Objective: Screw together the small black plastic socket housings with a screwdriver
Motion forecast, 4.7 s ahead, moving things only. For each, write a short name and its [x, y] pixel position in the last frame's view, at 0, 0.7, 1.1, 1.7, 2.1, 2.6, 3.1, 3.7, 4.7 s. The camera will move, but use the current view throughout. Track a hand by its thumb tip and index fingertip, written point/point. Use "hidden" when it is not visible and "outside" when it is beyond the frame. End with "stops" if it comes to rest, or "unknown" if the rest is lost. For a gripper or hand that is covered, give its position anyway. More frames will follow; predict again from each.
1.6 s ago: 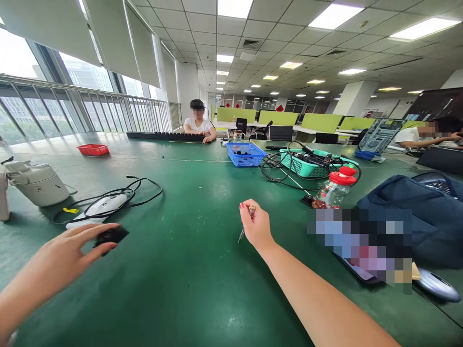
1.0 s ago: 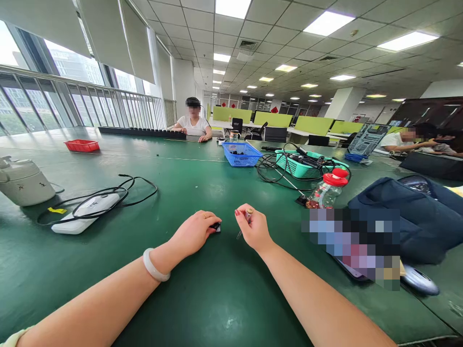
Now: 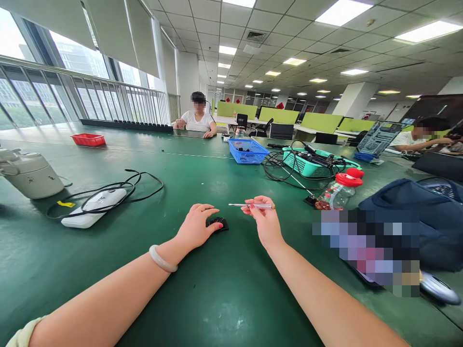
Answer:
small clear-handled screwdriver: [252, 205] [244, 214] [243, 213] [243, 215] [241, 215] [238, 216] [240, 214] stops
right hand: [250, 202]/[255, 200] [242, 211]/[244, 206] [239, 212]/[243, 204] [239, 214]/[243, 199] [237, 215]/[237, 205] [234, 217]/[234, 211] [236, 214]/[236, 209] [240, 212]/[245, 196] [244, 211]/[246, 196]

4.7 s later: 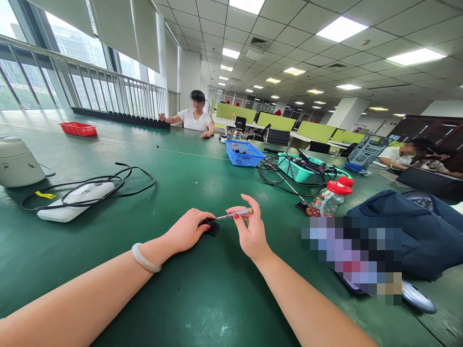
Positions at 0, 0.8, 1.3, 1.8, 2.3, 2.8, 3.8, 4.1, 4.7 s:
small clear-handled screwdriver: [234, 214] [236, 214] [236, 214] [234, 215] [235, 215] [235, 215] [234, 216] [229, 219] [226, 221]
left hand: [209, 224]/[216, 220] [211, 226]/[218, 222] [211, 227]/[219, 223] [211, 227]/[219, 223] [212, 227]/[219, 223] [212, 228]/[219, 223] [215, 232]/[217, 224] [213, 232]/[218, 223] [211, 230]/[217, 221]
right hand: [237, 213]/[240, 198] [239, 213]/[242, 207] [239, 213]/[241, 204] [237, 212]/[241, 204] [238, 213]/[241, 204] [239, 210]/[240, 203] [242, 213]/[244, 202] [235, 219]/[234, 206] [236, 222]/[229, 212]

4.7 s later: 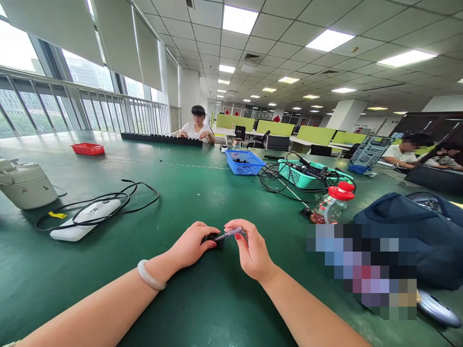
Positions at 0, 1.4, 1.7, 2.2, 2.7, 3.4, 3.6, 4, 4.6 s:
small clear-handled screwdriver: [229, 234] [202, 277] [226, 246] [241, 224] stops
right hand: [238, 235]/[231, 225] [200, 289]/[192, 296] [226, 247]/[220, 245] [250, 217]/[252, 214] [246, 217]/[250, 207] [247, 214]/[251, 209] [246, 214]/[250, 210] [246, 216]/[251, 211] [249, 219]/[251, 211]

